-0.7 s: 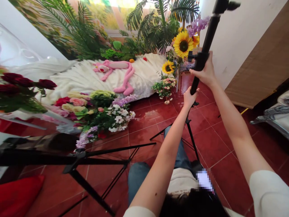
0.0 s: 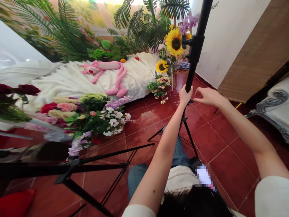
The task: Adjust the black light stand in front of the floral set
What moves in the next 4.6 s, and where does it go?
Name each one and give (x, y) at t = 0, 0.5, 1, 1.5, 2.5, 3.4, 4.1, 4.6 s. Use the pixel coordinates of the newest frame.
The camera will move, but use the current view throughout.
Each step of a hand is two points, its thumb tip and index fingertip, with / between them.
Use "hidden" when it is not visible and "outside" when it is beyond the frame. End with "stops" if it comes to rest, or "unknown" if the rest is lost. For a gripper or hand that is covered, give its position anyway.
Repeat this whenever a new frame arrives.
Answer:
black tripod light stand: (189, 83) (188, 83) (188, 84) (188, 84) (187, 87) (179, 116) stops
black tripod light stand: (38, 170) (38, 170) (38, 170) (38, 170) (38, 170) (38, 170) outside outside
left hand: (192, 86)/(191, 89) (193, 86)/(191, 89) (194, 86)/(191, 90) (194, 87)/(190, 90) (193, 93)/(191, 90) outside outside outside
right hand: (192, 99)/(195, 93) (190, 100)/(191, 106) (192, 99)/(190, 105) (188, 102)/(191, 105) (189, 97)/(191, 107) (112, 137)/(124, 140) outside/(14, 162) outside

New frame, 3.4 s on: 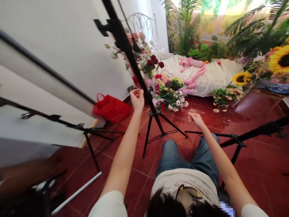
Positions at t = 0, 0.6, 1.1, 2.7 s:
black tripod light stand: (145, 92) (140, 80) (142, 82) (140, 83)
left hand: (142, 89)/(140, 90) (142, 81)/(146, 88) (142, 81)/(146, 87) (146, 83)/(146, 85)
right hand: (189, 112)/(189, 119) (151, 87)/(153, 95) (147, 86)/(150, 90) (118, 53)/(112, 26)

